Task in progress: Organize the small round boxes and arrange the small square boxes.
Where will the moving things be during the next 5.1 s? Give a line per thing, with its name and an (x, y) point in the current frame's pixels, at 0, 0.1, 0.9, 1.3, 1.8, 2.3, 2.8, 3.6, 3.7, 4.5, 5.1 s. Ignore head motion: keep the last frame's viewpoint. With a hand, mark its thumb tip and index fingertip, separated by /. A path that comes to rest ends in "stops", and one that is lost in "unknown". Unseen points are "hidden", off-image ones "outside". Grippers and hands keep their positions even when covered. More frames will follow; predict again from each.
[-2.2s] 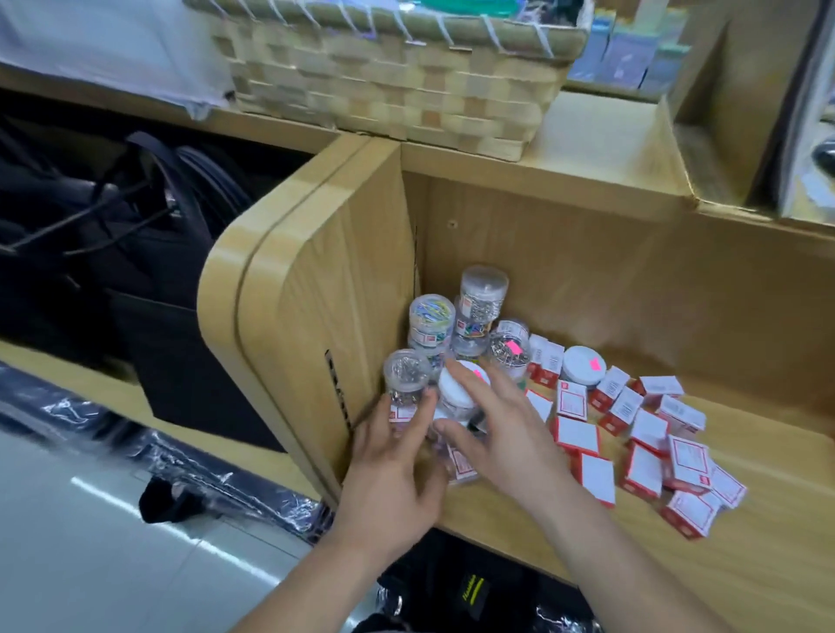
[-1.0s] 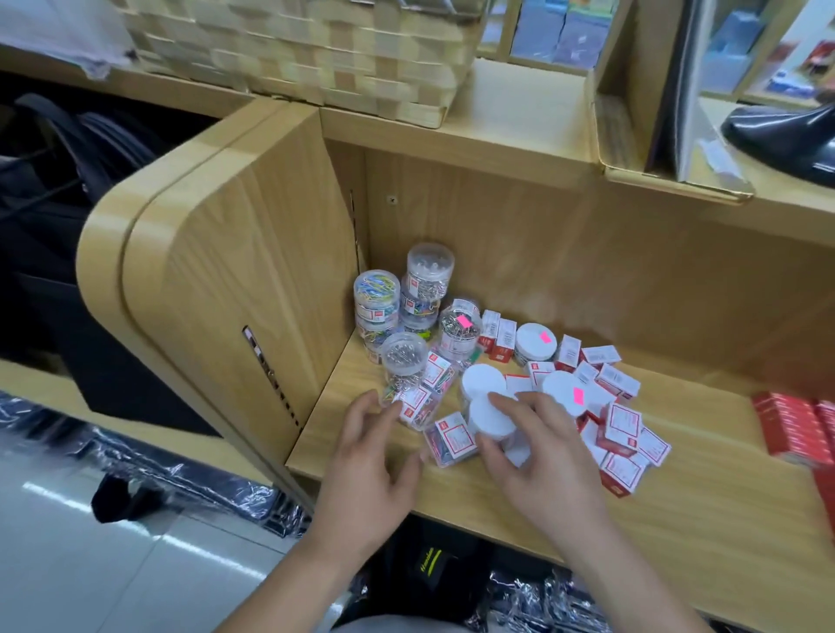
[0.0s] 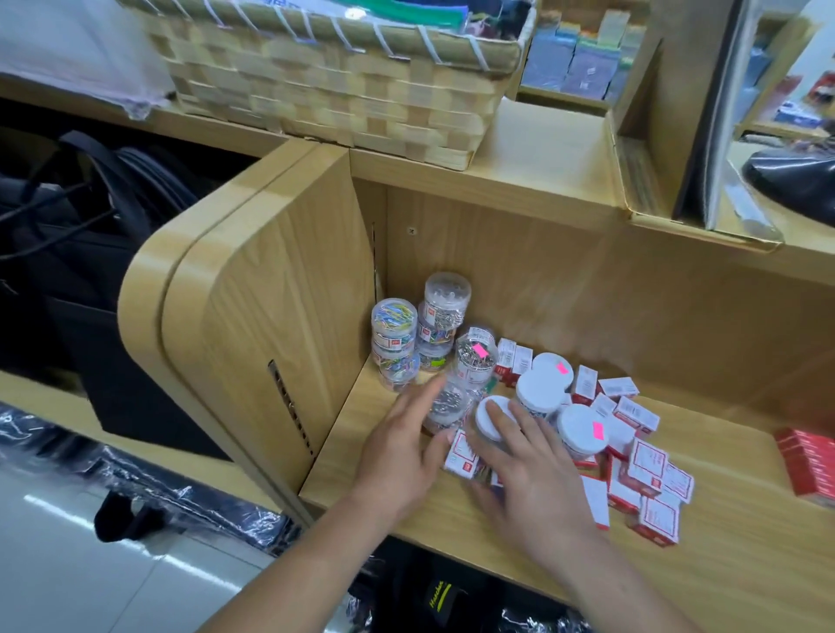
plain white-lidded round jar: (494, 419) (500, 419) (514, 446) stops
clear round tub of silver clips: (446, 405) (457, 409) (468, 424) stops
round tub of colored paper clips: (394, 322) (394, 322) (404, 325) (404, 342) (437, 350) (403, 354) (429, 355) (510, 348) (502, 347) (409, 322) (393, 317)
round tub of colored paper clips: (397, 360) (397, 360) (404, 360) (408, 374) (439, 385) (450, 380) (450, 380) (449, 378) (452, 377) (394, 419) (383, 375)
clear round tub of silver clips: (446, 295) (446, 295) (445, 297) (447, 318) (483, 319) (554, 332) stops
round tub of colored paper clips: (438, 326) (438, 326) (440, 326) (443, 344) (481, 348) (545, 360) (550, 358) hidden hidden (545, 362) (545, 362)
clear square box of colored clips: (463, 454) (476, 460) (480, 481) stops
small red and white carton: (594, 501) (608, 507) hidden hidden hidden hidden (617, 508) hidden hidden hidden hidden
left hand: (450, 432)/(445, 371) (453, 441)/(454, 378) (413, 363)/(396, 311) (420, 385)/(394, 334) (449, 394)/(431, 337) (415, 374)/(399, 351) (434, 384)/(423, 349) (476, 384)/(449, 377) (461, 383)/(438, 380) (394, 448)/(399, 420) (405, 438)/(392, 382)
right hand: (470, 484)/(470, 433) (490, 490)/(482, 445) (438, 329)/(454, 289) (439, 351)/(459, 300) (463, 353)/(490, 306) (525, 356)/(569, 324) (564, 359)/(593, 323) (494, 361)/(520, 334) (486, 358)/(515, 330) (397, 331)/(417, 302) (403, 326)/(406, 315)

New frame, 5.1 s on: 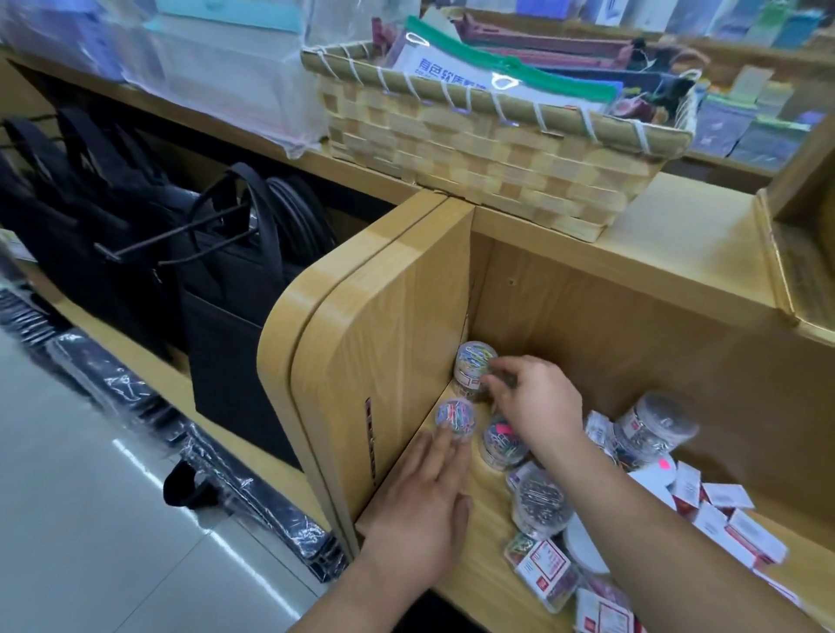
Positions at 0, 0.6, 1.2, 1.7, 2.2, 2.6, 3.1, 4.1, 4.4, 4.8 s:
clear round tub of silver clips: (541, 502) (541, 502) (541, 502) (541, 502) (541, 502) (548, 501) (487, 518) (501, 523) stops
round tub of metal tacks with pink sticker: (597, 470) (597, 470) (597, 470) (597, 470) (597, 470) (597, 470) (597, 470) (593, 470) (715, 507) (755, 503)
round tub of colored clips with pink sticker: (504, 441) (509, 438) (465, 407) (459, 385) stops
left hand: (470, 494)/(466, 431) (493, 459)/(499, 418) (470, 435)/(458, 409) (444, 472)/(446, 439) (500, 502)/(501, 476) (554, 532)/(553, 471) (495, 559)/(485, 487) (513, 436)/(530, 407) (529, 461)/(539, 456) (560, 423)/(576, 401)
right hand: (484, 375)/(488, 363) (565, 437)/(559, 429) (476, 431)/(479, 397) (459, 396)/(479, 383) (552, 404)/(555, 396) (637, 506)/(628, 493) (597, 562)/(600, 542) (580, 493)/(596, 450) (683, 525)/(734, 485) (739, 513)/(782, 484)

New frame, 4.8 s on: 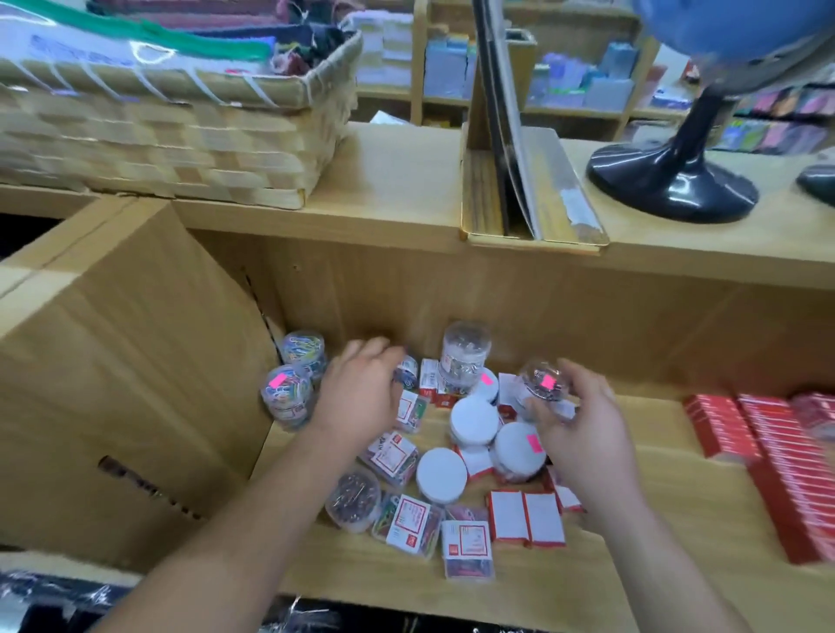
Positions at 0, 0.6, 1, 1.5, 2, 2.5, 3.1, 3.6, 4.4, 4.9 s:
clear round tub of silver clips: (354, 500) (354, 500) (354, 500) (354, 500) (354, 500) (349, 500) (392, 497) (395, 497) (400, 490) (397, 501)
round tub of metal tacks with pink sticker: (543, 385) (524, 379) stops
round tub of colored paper clips: (403, 372) (381, 406) (307, 452) (292, 473) (278, 442) stops
clear square box of colored clips: (466, 544) (466, 544) (466, 544) (466, 544) (466, 544) (466, 544) (505, 535) stops
left hand: (391, 384)/(401, 357) (375, 415)/(359, 386) (303, 508)/(256, 442) (296, 504)/(262, 469) (289, 505)/(285, 452) (357, 546)/(349, 482) (420, 556)/(400, 491) (405, 538)/(403, 484) (415, 499)/(394, 436) (362, 423)/(374, 384)
right hand: (533, 398)/(556, 362) (408, 419)/(411, 388) (315, 479)/(314, 426) (319, 455)/(312, 429) (322, 445)/(322, 417) (460, 512)/(459, 497) (493, 586)/(512, 541) (502, 534)/(519, 526) (493, 424)/(519, 420) (389, 447)/(402, 425)

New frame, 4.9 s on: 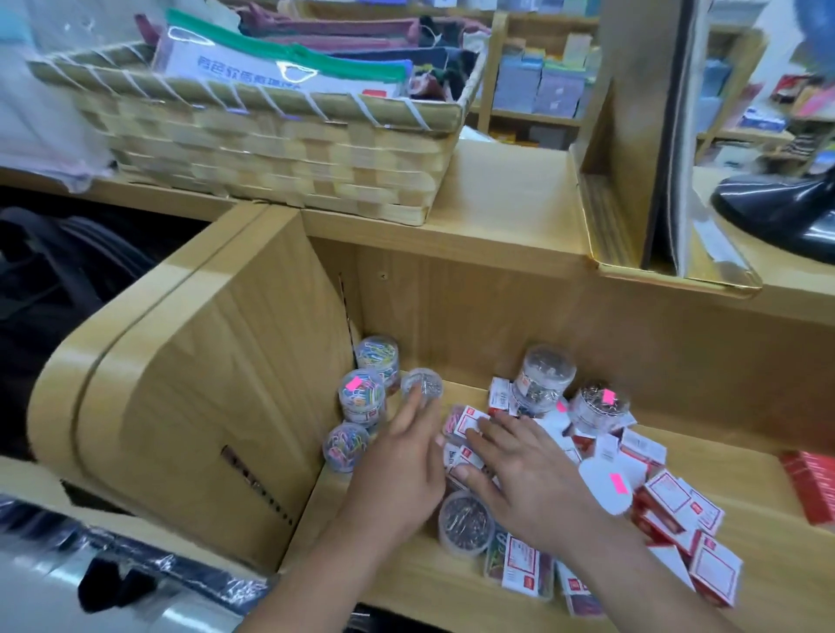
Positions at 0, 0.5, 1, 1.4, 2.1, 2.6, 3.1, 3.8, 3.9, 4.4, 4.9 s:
white-lidded round jar with pink sticker: (604, 487) (604, 487) (604, 487) (604, 487) (604, 487) (604, 487) (599, 497) (562, 478) (543, 471) (476, 436) (456, 432)
plain white-lidded round jar: (533, 448) (517, 442) (516, 441) (516, 441) (467, 406) (461, 394) stops
plain white-lidded round jar: (508, 501) (508, 501) (508, 501) (508, 501) (508, 501) (508, 501) (508, 501) (466, 410) (465, 390) (471, 378) (471, 378)
clear round tub of silver clips: (466, 522) (466, 522) (431, 472) (423, 419) (410, 415) stops
clear square box of colored clips: (463, 459) (465, 471) (465, 471) (465, 471) (446, 526) (423, 532) (420, 537) (415, 544) (415, 544) (415, 544) (423, 543)
clear square box of colored clips: (468, 424) (470, 428) (470, 428) (470, 428) (438, 465) (400, 472) (418, 477) (423, 489) stops
left hand: (436, 439)/(450, 401) (429, 433)/(447, 384) (442, 502)/(430, 446) (414, 458)/(413, 431) (431, 532)/(446, 487) (432, 539)/(417, 503) (452, 528)/(449, 517) (474, 434)/(458, 403) (465, 411)/(456, 381) (417, 412)/(432, 385) (418, 537)/(418, 508)
right hand: (462, 467)/(471, 445) (527, 472)/(523, 448) (500, 460)/(529, 444) (505, 467)/(526, 441) (460, 426)/(472, 402) (475, 418)/(473, 414) (587, 489)/(586, 475) (548, 505)/(567, 470) (530, 498)/(547, 465) (457, 452)/(477, 428) (451, 455)/(462, 419)

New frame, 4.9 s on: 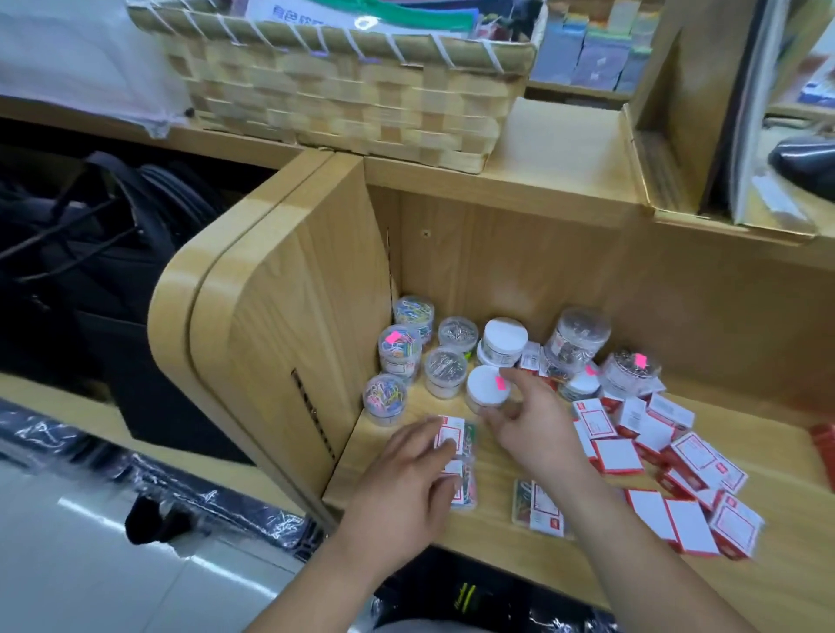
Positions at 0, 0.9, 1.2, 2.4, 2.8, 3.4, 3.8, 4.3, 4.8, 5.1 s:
clear round tub of silver clips: (578, 334) (578, 334) (583, 339) (430, 402) (430, 402) (436, 403) (436, 403) (432, 405) stops
round tub of colored paper clips: (562, 360) (562, 360) (562, 360) (562, 360) (562, 360) (571, 357) (496, 394) (394, 386) (383, 382) (383, 382)
round tub of metal tacks with pink sticker: (630, 372) (630, 372) (634, 377) (455, 325) (456, 322) stops
clear square box of colored clips: (541, 509) (560, 516) (553, 511) (553, 511) (553, 511) (553, 511) (553, 511) hidden hidden hidden
clear square box of colored clips: (457, 483) (486, 497) stops
clear square box of colored clips: (453, 437) (494, 449) stops
left hand: (453, 477)/(452, 453) (582, 559)/(585, 519) (580, 375)/(570, 329) (426, 433)/(428, 434) (432, 435)/(438, 415) (448, 450)/(457, 428) (448, 445)/(451, 411) (389, 472)/(381, 426) (407, 470)/(409, 420) (410, 452)/(395, 378)
right hand: (485, 408)/(496, 376) (679, 540)/(696, 509) (642, 414)/(652, 387) (450, 341)/(461, 319) (460, 334)/(471, 313) (554, 373)/(572, 357) (495, 429)/(515, 372) (391, 415)/(410, 356) (421, 415)/(434, 387) (424, 433)/(424, 403)

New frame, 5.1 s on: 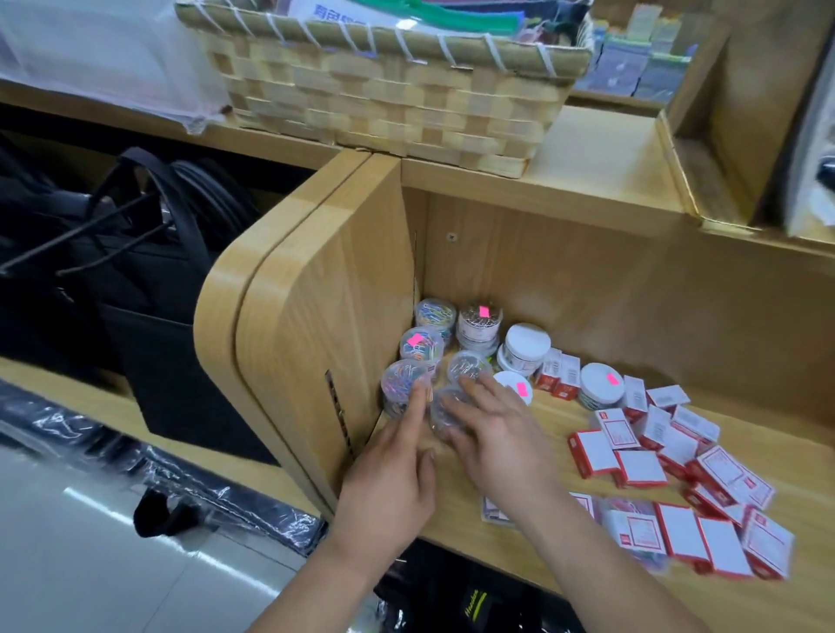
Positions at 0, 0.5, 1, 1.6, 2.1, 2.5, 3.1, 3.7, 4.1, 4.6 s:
white-lidded round jar with pink sticker: (601, 386) (601, 386) (601, 386) (601, 386) (599, 383) (613, 376) (520, 379) stops
clear square box of colored clips: hidden hidden (568, 516) (593, 516) stops
clear square box of colored clips: (635, 531) (635, 531) (615, 531) (633, 535) (645, 538) stops
clear square box of colored clips: (497, 509) (497, 509) (507, 498) (528, 495) (532, 495) (532, 495) (532, 495) (531, 496) (536, 489) (560, 489)
clear square box of colored clips: (514, 455) (514, 455) (514, 455) (529, 443) (526, 441) (526, 441) (526, 441) (526, 441) (526, 441) (548, 441)
small red and white carton: (549, 368) (549, 368) (549, 368) (549, 368) (549, 368) (549, 368) (549, 368) (549, 368) (559, 371) (571, 381)
left hand: (432, 455)/(420, 380) (441, 468)/(449, 434) (516, 534)/(518, 471) (532, 488)/(533, 452) (542, 449)/(526, 398) (521, 465)/(525, 422) (482, 499)/(483, 469) (522, 522)/(540, 458) (538, 517)/(546, 462) (564, 528)/(556, 473)
right hand: (444, 436)/(445, 406) (456, 439)/(465, 399) (579, 531)/(582, 497) (629, 475)/(631, 465) (591, 393)/(606, 379) (596, 392)/(613, 362) (506, 398)/(523, 366) (561, 421)/(566, 394) (570, 399)/(566, 366) (697, 526)/(689, 501)

